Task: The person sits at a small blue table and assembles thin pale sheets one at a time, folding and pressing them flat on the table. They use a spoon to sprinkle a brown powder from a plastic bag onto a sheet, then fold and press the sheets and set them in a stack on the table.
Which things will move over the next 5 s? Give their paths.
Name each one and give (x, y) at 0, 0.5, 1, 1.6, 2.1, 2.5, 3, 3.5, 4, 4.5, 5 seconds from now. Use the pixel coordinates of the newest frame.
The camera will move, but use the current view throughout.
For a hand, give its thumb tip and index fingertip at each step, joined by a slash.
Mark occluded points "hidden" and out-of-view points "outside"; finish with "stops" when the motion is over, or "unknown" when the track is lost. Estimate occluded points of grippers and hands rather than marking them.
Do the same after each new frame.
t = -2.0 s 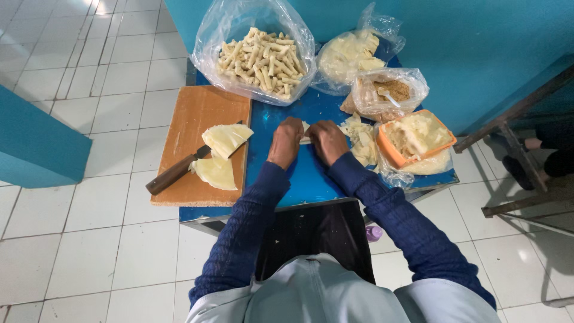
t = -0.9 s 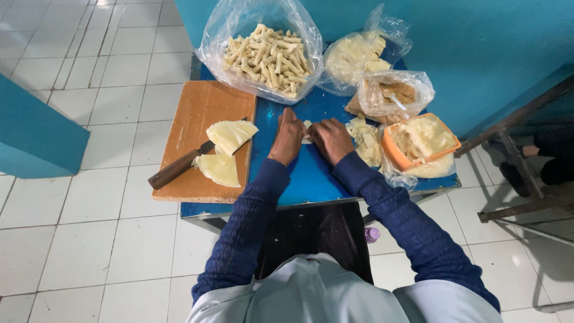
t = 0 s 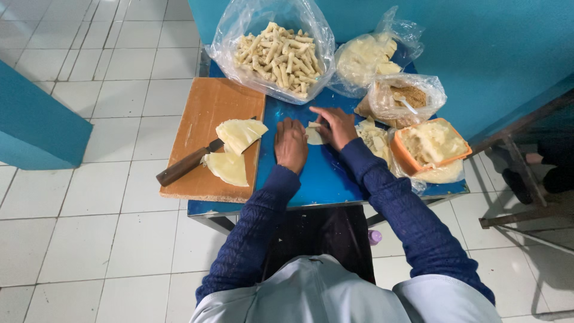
small rolled pastry stick: (315, 125) (324, 54) hidden hidden hidden hidden hidden hidden hidden hidden hidden
thin pale wrapper for a roll: (315, 136) (315, 136) (338, 131) (321, 166) (317, 176) (314, 178) (314, 178) (314, 178) (314, 178) (314, 178) (309, 179)
white plastic spoon: (407, 106) (407, 101) (406, 97) (407, 99) (413, 99) (390, 116) (324, 174) (325, 177) (408, 98) (407, 105) (407, 105)
small pale wrapper scrap: hidden hidden (287, 161) (287, 161) (287, 161) (287, 161) (287, 161) (287, 161) (286, 161) (286, 160) (301, 171)
left hand: (307, 138)/(302, 131) (305, 130)/(301, 128) (331, 125)/(327, 125) (306, 170)/(304, 165) (297, 177)/(293, 160) (292, 177)/(284, 157) (296, 178)/(285, 157) (294, 178)/(282, 155) (302, 174)/(293, 151) (291, 191)/(279, 175) (293, 182)/(280, 166)
right hand: (316, 128)/(309, 106) (345, 53)/(341, 40) (406, 94)/(410, 96) (410, 98)/(408, 99) (416, 98)/(414, 100) (405, 120)/(398, 120) (337, 173)/(338, 172) (349, 181)/(341, 174) (423, 101)/(428, 112) (288, 160)/(288, 154) (308, 179)/(301, 171)

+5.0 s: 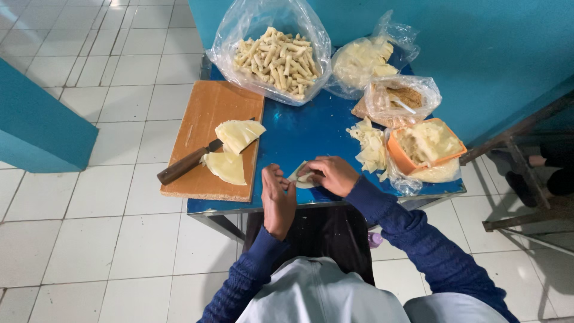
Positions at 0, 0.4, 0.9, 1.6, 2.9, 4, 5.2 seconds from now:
thin pale wrapper for a roll: (304, 178) (306, 176) (313, 175) (308, 175) (305, 170) (304, 165) (301, 169)
left hand: (292, 183)/(279, 167) (296, 179)/(284, 161) (302, 179)/(297, 163) (307, 187)/(303, 171) (304, 180)/(301, 173) (303, 173)/(300, 163) (295, 178)/(295, 160)
right hand: (308, 180)/(301, 172) (309, 179)/(306, 171) (329, 176)/(332, 172) (321, 184)/(317, 178) (310, 177)/(311, 173) (314, 171)/(315, 165) (309, 171)/(303, 166)

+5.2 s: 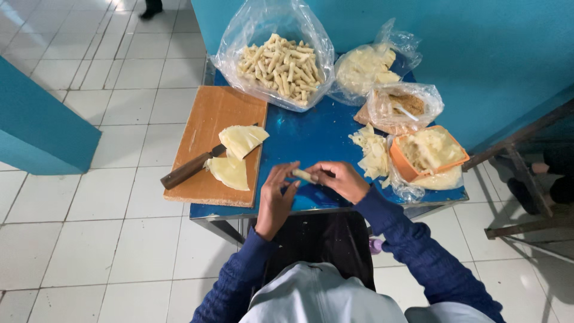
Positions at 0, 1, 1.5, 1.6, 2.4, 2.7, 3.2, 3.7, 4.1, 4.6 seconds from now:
thin pale wrapper for a roll: (304, 176) (279, 42) hidden hidden hidden hidden hidden hidden hidden hidden
stack of pale yellow wrappers: (229, 172) (229, 172) (229, 172) (226, 171) (272, 170) (284, 168) (292, 170) (295, 169) (295, 169) (289, 175)
left hand: (297, 183)/(297, 165) (283, 188)/(284, 179) (261, 197)/(257, 189) (237, 194)/(232, 191) (264, 175)/(266, 166) (283, 168)/(285, 163) (301, 168)/(296, 161) (299, 170)/(297, 166) (300, 174)/(299, 166) (279, 174)/(284, 166)
right hand: (311, 177)/(305, 172) (278, 79)/(276, 61) (236, 165)/(232, 157) (229, 173)/(228, 158) (277, 176)/(282, 163) (299, 171)/(298, 167) (313, 168)/(310, 168) (312, 167)/(308, 169) (313, 172)/(309, 171) (338, 155)/(329, 152)

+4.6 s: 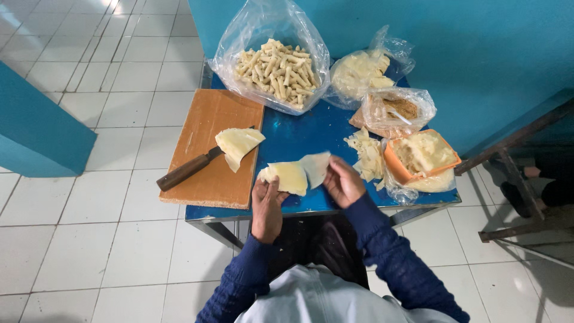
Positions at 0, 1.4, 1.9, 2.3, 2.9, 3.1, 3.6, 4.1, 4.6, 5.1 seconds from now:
stack of pale yellow wrappers: (285, 178) (285, 183) (288, 178) (290, 177) (291, 180) (290, 181) (283, 187) (280, 188) (286, 181) (284, 191)
thin pale wrapper sheet: (316, 168) (304, 152) (308, 153) stops
thin pale wrapper sheet: hidden hidden hidden hidden hidden hidden (328, 159) (308, 160) stops
left hand: (275, 177)/(281, 169) (272, 183)/(279, 174) (277, 178)/(286, 172) (285, 179)/(290, 180) (294, 182)/(291, 182) (295, 182)/(292, 178) (276, 188)/(275, 180) (277, 188)/(275, 179) (290, 185)/(287, 179) (276, 183)/(279, 175)
right hand: (334, 158)/(325, 155) (311, 155)/(309, 151) (311, 164)/(307, 158) (301, 177)/(301, 171) (304, 179)/(302, 176) (306, 180)/(304, 179) (342, 150)/(332, 148) (312, 171)/(308, 166) (299, 188)/(301, 178) (330, 160)/(327, 156)

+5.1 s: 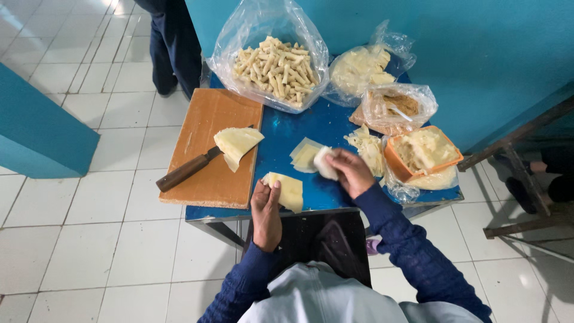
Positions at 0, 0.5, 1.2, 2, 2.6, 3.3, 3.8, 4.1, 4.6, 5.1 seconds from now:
stack of pale yellow wrappers: (284, 190) (283, 188) (293, 181) (300, 186) (292, 187) (280, 191) (291, 193) (292, 195) (305, 203) (304, 198)
thin pale wrapper sheet: (326, 162) (308, 161) (312, 161) (312, 161) (312, 161) hidden hidden hidden hidden hidden
thin pale wrapper sheet: hidden hidden hidden hidden (312, 183) (311, 168) stops
left hand: (277, 182)/(279, 174) (271, 186)/(277, 177) (289, 183)/(291, 187) (302, 188)/(298, 188) (286, 186)/(285, 187) (269, 189)/(268, 189) (277, 193)/(278, 187) (287, 193)/(285, 186) (299, 201)/(294, 199) (293, 197)/(296, 187)
right hand: (331, 158)/(328, 154) (315, 174)/(310, 169) (300, 187)/(303, 180) (309, 188)/(309, 188) (328, 182)/(322, 179) (312, 180)/(313, 177) (311, 171)/(312, 169) (308, 193)/(304, 185) (320, 182)/(317, 181) (351, 186)/(346, 173)

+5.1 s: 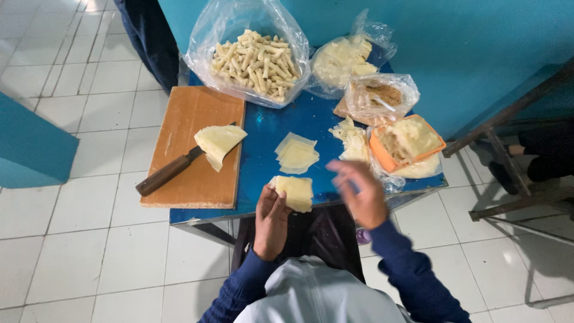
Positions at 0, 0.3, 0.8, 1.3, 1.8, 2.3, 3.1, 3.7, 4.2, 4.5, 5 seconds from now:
stack of pale yellow wrappers: (292, 193) (289, 192) (273, 195) (271, 189) (281, 187) (279, 192) (265, 188) (281, 188) (291, 192) (294, 192) (289, 200)
left hand: (281, 192)/(284, 183) (279, 193)/(283, 189) (262, 194)/(260, 197) (259, 190)/(265, 190) (278, 188)/(278, 190) (274, 190)/(269, 186) (252, 193)/(253, 183) (277, 191)/(277, 192) (294, 194)/(287, 190) (296, 194)/(289, 190) (283, 195)/(284, 195)
right hand: (338, 179)/(332, 166) (299, 192)/(300, 186) (305, 167)/(300, 161) (298, 181)/(295, 172) (292, 185)/(289, 183) (317, 169)/(313, 170) (303, 185)/(301, 177) (290, 189)/(289, 183) (300, 186)/(298, 182) (301, 184)/(299, 184) (320, 180)/(311, 180)

